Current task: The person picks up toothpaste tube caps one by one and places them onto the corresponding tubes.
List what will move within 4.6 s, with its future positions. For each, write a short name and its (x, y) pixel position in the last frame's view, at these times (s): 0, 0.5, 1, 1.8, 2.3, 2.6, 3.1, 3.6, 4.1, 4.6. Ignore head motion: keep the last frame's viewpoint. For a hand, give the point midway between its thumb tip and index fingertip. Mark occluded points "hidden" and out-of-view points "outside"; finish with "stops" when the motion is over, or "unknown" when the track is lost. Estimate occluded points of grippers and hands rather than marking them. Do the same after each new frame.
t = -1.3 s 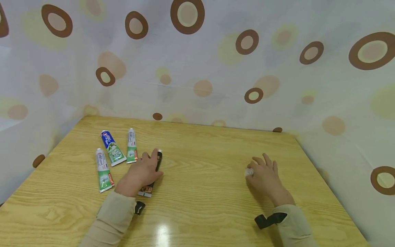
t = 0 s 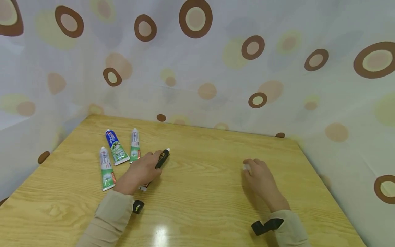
black toothpaste tube: (157, 168) (162, 161) (168, 157) (177, 160) (183, 163) (185, 164) (190, 167) stops
white toothpaste cap: (246, 167) (244, 164) (229, 159) (226, 160) (227, 162) (224, 162) (213, 165) stops
left hand: (167, 158) (173, 153) (178, 152) (190, 156) (192, 165) (194, 167) stops
right hand: (247, 164) (244, 160) (229, 158) (226, 158) (225, 159) (223, 158) (215, 162) (216, 162) (217, 161) (219, 159)

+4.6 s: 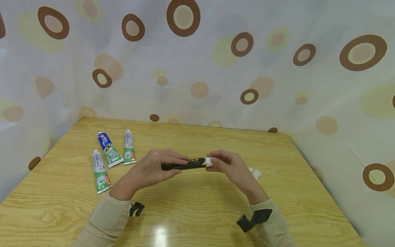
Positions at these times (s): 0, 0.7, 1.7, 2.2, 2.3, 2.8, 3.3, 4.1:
white toothpaste cap: (209, 162) (210, 165) (218, 166) (218, 165) (217, 165) (215, 163) stops
left hand: (190, 167) (190, 168) (198, 166) (196, 166) (197, 166) (195, 164) stops
right hand: (213, 156) (212, 159) (221, 160) (220, 159) stops

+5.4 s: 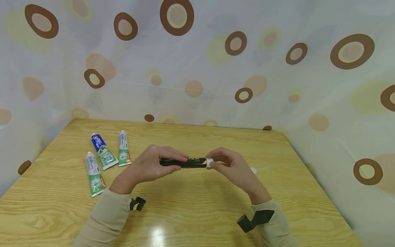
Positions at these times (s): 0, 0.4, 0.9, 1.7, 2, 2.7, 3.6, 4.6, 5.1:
black toothpaste tube: (183, 163) (183, 164) (183, 163) (182, 162) (183, 163) (184, 163) (187, 163) (191, 152) (192, 149)
white toothpaste cap: (210, 163) (210, 164) (209, 163) (209, 162) (210, 163) (211, 161) (213, 160) (213, 152) (211, 150)
left hand: (190, 164) (190, 164) (189, 164) (189, 162) (189, 162) (190, 163) (191, 164) (191, 151) (192, 148)
right hand: (212, 159) (210, 160) (212, 158) (213, 158) (213, 159) (212, 158) (214, 156) (214, 149) (211, 148)

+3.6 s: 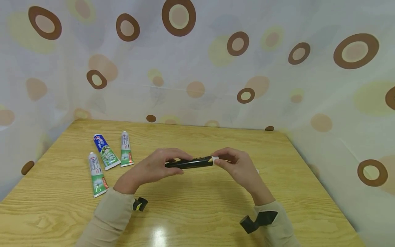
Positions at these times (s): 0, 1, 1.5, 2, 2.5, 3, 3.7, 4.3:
black toothpaste tube: (189, 164) (193, 153) (194, 149) (194, 146) (194, 145) (195, 146) stops
white toothpaste cap: (215, 161) (215, 153) (213, 150) (213, 145) stops
left hand: (193, 165) (193, 152) (194, 148) (195, 145) (196, 144) (196, 146) (184, 141) (156, 137)
right hand: (216, 157) (216, 149) (213, 148) (213, 145) (214, 143) (214, 143) (221, 140) (245, 145)

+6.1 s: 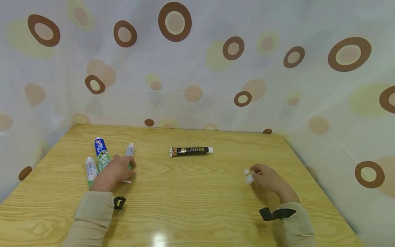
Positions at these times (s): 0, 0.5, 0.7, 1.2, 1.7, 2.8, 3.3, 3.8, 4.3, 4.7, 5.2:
white and green toothpaste tube: (129, 161) (131, 160) (131, 161) (128, 156) (131, 149) (143, 144) (162, 155) (170, 159) stops
white toothpaste cap: (253, 174) (254, 175) (254, 176) (255, 174) (252, 165) (210, 151) (209, 155) (202, 157) (200, 159) stops
left hand: (142, 169) (141, 164) (142, 160) (143, 151) (146, 144) (163, 146) (176, 156) (180, 162) stops
right hand: (253, 170) (255, 175) (254, 175) (256, 172) (251, 162) (213, 148) (211, 152) (206, 155) stops

